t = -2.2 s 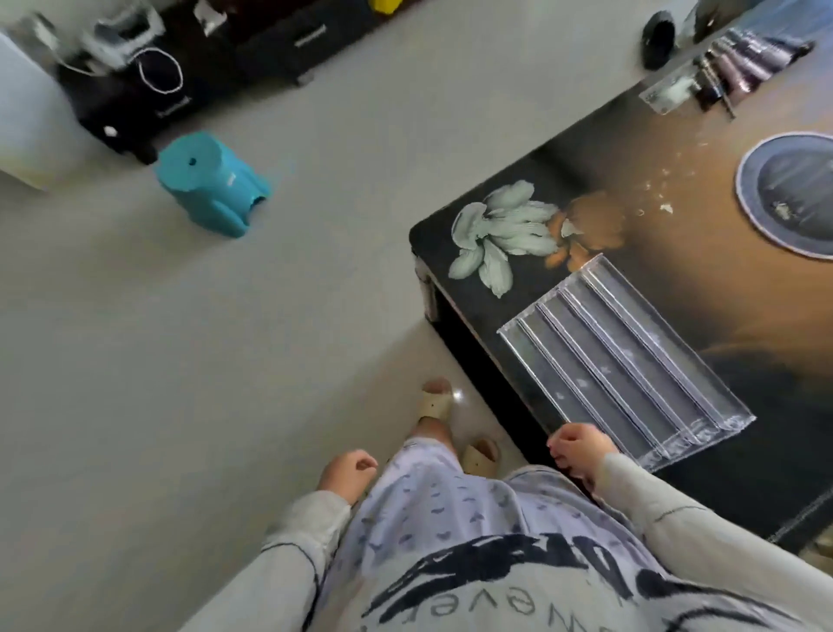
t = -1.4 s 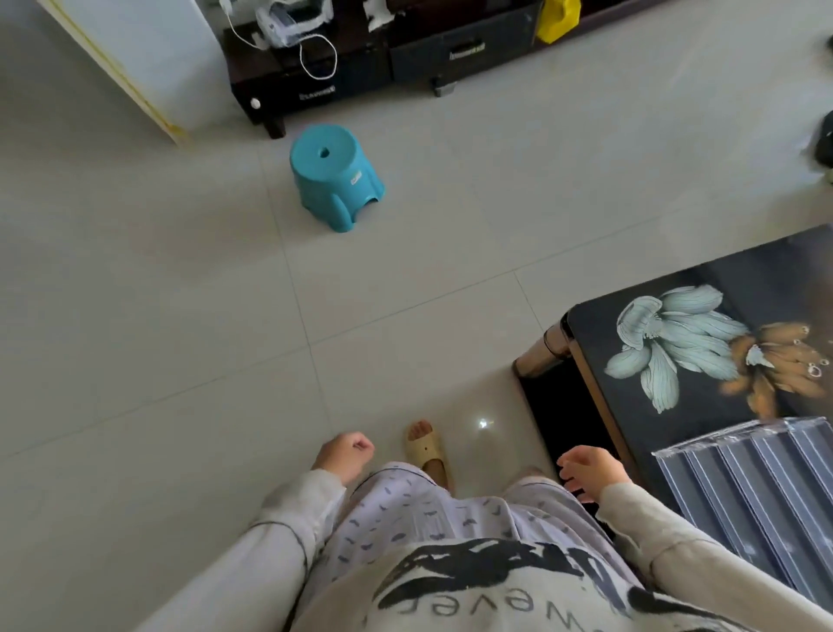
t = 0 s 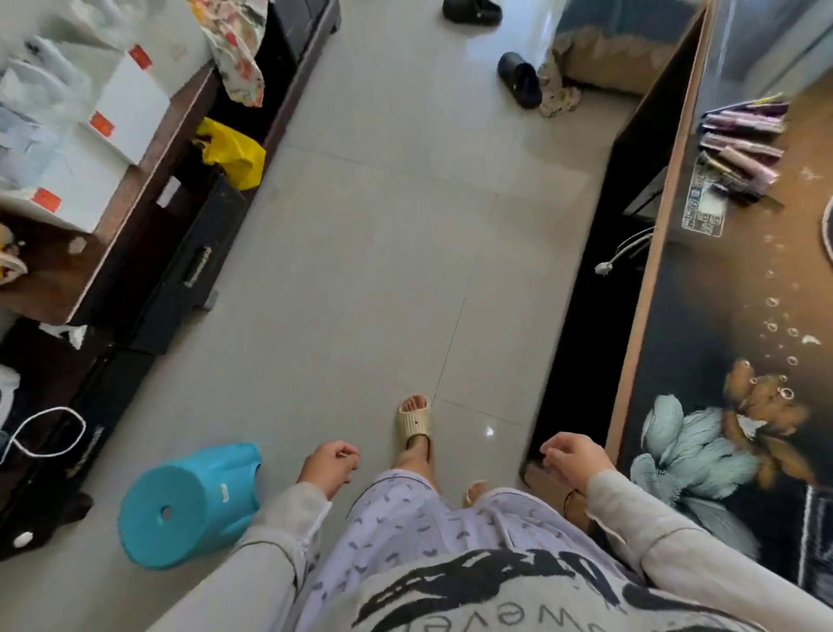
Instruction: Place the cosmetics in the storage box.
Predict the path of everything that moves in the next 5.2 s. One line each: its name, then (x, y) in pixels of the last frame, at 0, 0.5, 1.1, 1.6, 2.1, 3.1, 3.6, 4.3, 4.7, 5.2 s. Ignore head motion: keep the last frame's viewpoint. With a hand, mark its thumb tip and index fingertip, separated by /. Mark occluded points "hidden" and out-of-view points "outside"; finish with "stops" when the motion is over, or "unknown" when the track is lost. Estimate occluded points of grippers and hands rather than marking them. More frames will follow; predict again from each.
silver-capped lip gloss: (745, 126) (745, 126) (745, 126) (745, 126) (745, 126) (745, 126) (764, 140) (699, 69) (706, 105) (650, 230)
silver-capped lip gloss: (742, 145) (742, 145) (742, 145) (742, 145) (742, 145) (742, 145) (738, 151) (696, 179) (581, 198) (456, 225)
left hand: (348, 462)/(356, 457) (388, 284)/(396, 280) (444, 211)/(449, 219) (542, 74)/(550, 69) (598, 73)/(605, 69) (760, 122)/(769, 121) (758, 130)/(748, 134) (701, 62)/(688, 66) (704, 107)/(696, 87) (650, 227)/(657, 207)
right hand: (552, 454)/(539, 455) (558, 420)/(544, 419) (634, 241)/(620, 240) (610, 234)/(606, 222) (612, 214)/(605, 208) (765, 137)/(758, 156) (755, 146)/(743, 164) (695, 179)/(689, 176) (576, 193)/(573, 184) (454, 217)/(456, 206)

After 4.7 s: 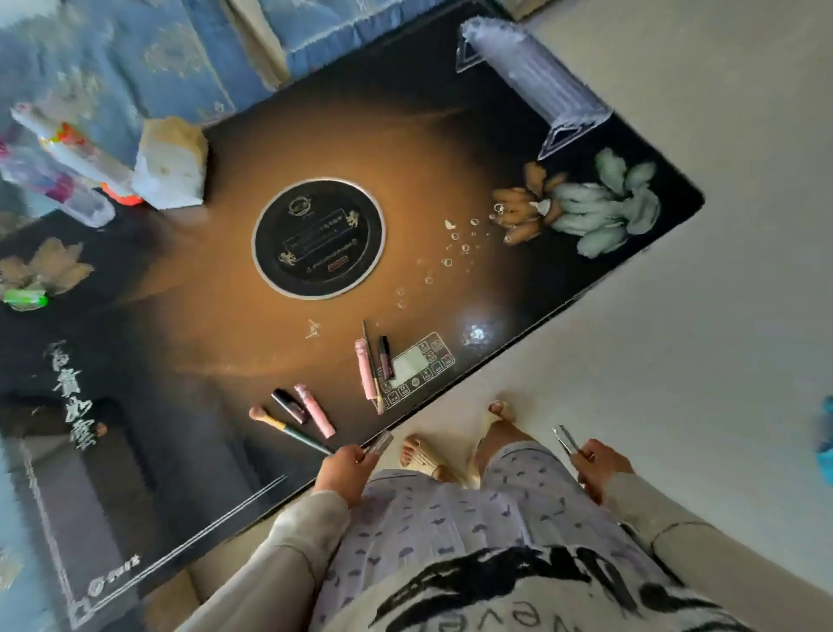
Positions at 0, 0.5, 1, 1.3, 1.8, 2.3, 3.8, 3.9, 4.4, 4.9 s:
silver-capped lip gloss: (375, 448) (550, 366) (640, 338) (692, 285) (791, 188) (774, 170) (695, 51) (702, 48) (670, 58) (636, 60)
silver-capped lip gloss: (571, 447) (732, 518) outside outside outside outside outside outside outside outside
left hand: (376, 449)/(371, 476) (553, 367)/(544, 378) (641, 337)/(644, 341) (696, 282)/(699, 279) (793, 187)/(800, 181) (784, 168)/(786, 171) (701, 51)/(720, 41) (708, 50)/(731, 32) (675, 60)/(697, 42) (641, 63)/(661, 51)
right hand: (571, 457)/(581, 467) (732, 529)/(742, 540) outside outside outside outside outside outside outside outside

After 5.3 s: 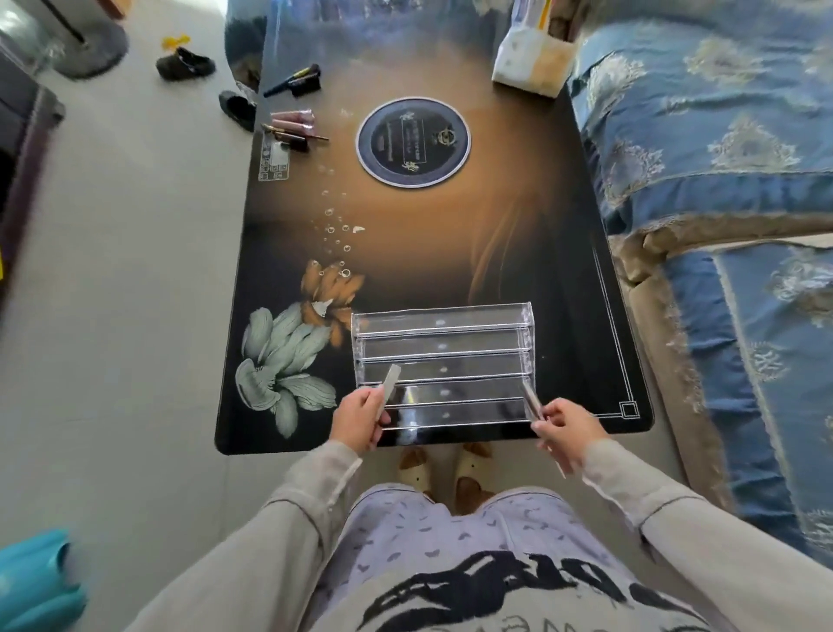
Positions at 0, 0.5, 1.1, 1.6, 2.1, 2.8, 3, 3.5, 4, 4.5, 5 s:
silver-capped lip gloss: (387, 390) (402, 287) (406, 303) stops
silver-capped lip gloss: (538, 413) (499, 288) (498, 292) (495, 298) stops
left hand: (378, 388)/(386, 408) (410, 287)/(404, 282) (408, 312)/(409, 302) (401, 318)/(409, 307) (405, 316)/(410, 306) (390, 337)/(386, 306) (380, 361)/(374, 339) (356, 499)/(361, 499) (320, 500)/(325, 497) outside outside
right hand: (533, 427)/(537, 423) (488, 292)/(490, 281) (492, 301)/(490, 288) (486, 310)/(485, 301) (483, 313)/(481, 304) (487, 319)/(488, 297) (514, 338)/(515, 316) (544, 478)/(537, 475) (533, 500)/(526, 506) (496, 452)/(496, 458) (390, 501)/(390, 516)

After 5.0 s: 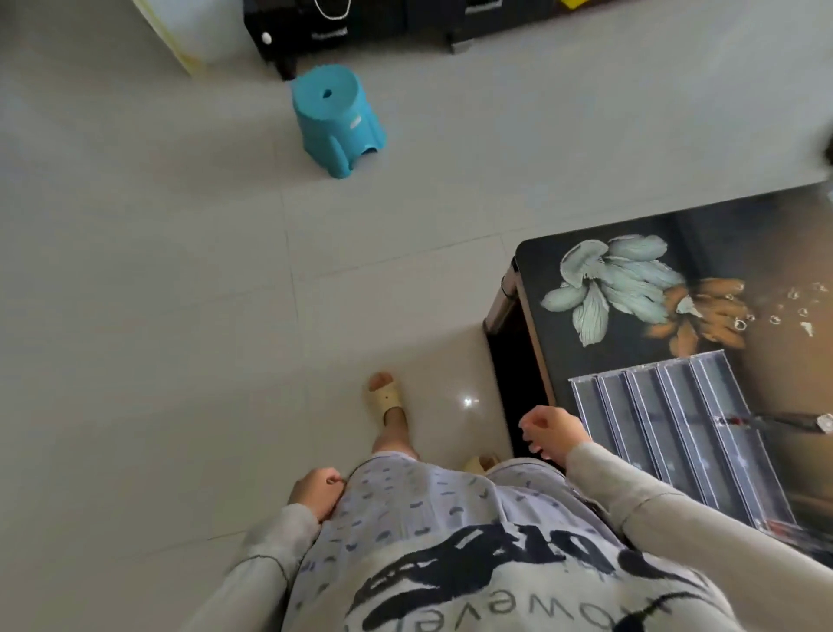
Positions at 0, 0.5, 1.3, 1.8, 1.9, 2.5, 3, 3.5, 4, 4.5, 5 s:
left hand: (341, 480)/(342, 489) (273, 346)/(278, 346) (331, 186)/(336, 181) (425, 68)/(424, 82) (450, 48)/(453, 54) (560, 32)/(567, 29) (669, 17)/(671, 24) outside outside outside outside
right hand: (531, 430)/(519, 432) (471, 359)/(466, 360) (496, 201)/(488, 194) (527, 163)/(520, 168) (531, 158)/(525, 162) (633, 146)/(622, 149) (760, 112)/(754, 107) (815, 104)/(800, 108) outside outside outside

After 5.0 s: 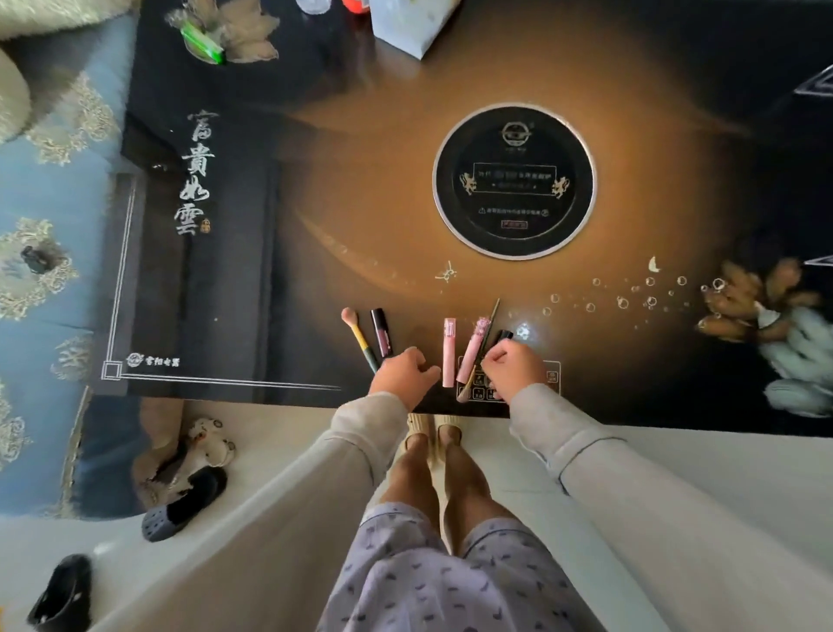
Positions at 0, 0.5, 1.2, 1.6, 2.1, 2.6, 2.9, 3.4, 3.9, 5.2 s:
pink lip gloss tube: (449, 352) (450, 353) (387, 423) (323, 486) (467, 457) (616, 531) (695, 546) outside outside outside
pink lip gloss tube: (474, 351) (468, 347) (534, 416) (560, 505) (657, 627) outside outside outside outside outside
left hand: (434, 365)/(422, 363) (449, 335)/(435, 335) (392, 426)/(386, 432) (332, 478)/(330, 473) (476, 459)/(472, 447) (622, 542)/(612, 520) (697, 557)/(681, 538) outside outside outside
right hand: (487, 361)/(479, 366) (466, 333)/(480, 338) (526, 424)/(525, 425) (553, 511)/(558, 529) (601, 623)/outside outside outside outside outside outside

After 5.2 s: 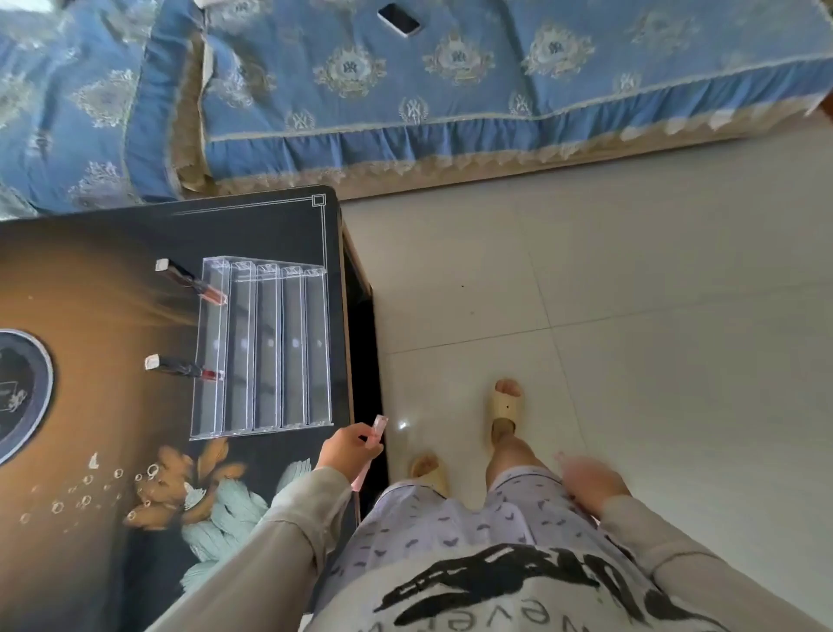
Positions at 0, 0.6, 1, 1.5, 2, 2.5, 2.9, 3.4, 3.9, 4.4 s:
pink lip gloss tube: (370, 450) (407, 429) (396, 445) (352, 413) (282, 390) (199, 373) (210, 366) (213, 368) stops
pink lip gloss tube: (565, 463) hidden hidden hidden (306, 251) (207, 267) (215, 279) stops
left hand: (374, 443)/(372, 443) (410, 435)/(417, 438) (399, 447)/(407, 445) (362, 416)/(360, 410) (278, 384)/(275, 385) (203, 354)/(201, 362) (210, 359)/(209, 363) (217, 359)/(213, 366) (223, 359)/(215, 368) (236, 371)/(214, 386)
right hand: (562, 464)/(572, 487) (504, 288)/(517, 290) (450, 276)/(466, 281) (404, 252)/(416, 250) (298, 258)/(305, 259) (209, 274)/(212, 280) (207, 278)/(222, 284) (214, 288)/(220, 289) (218, 291)/(222, 289) (223, 292)/(224, 290)

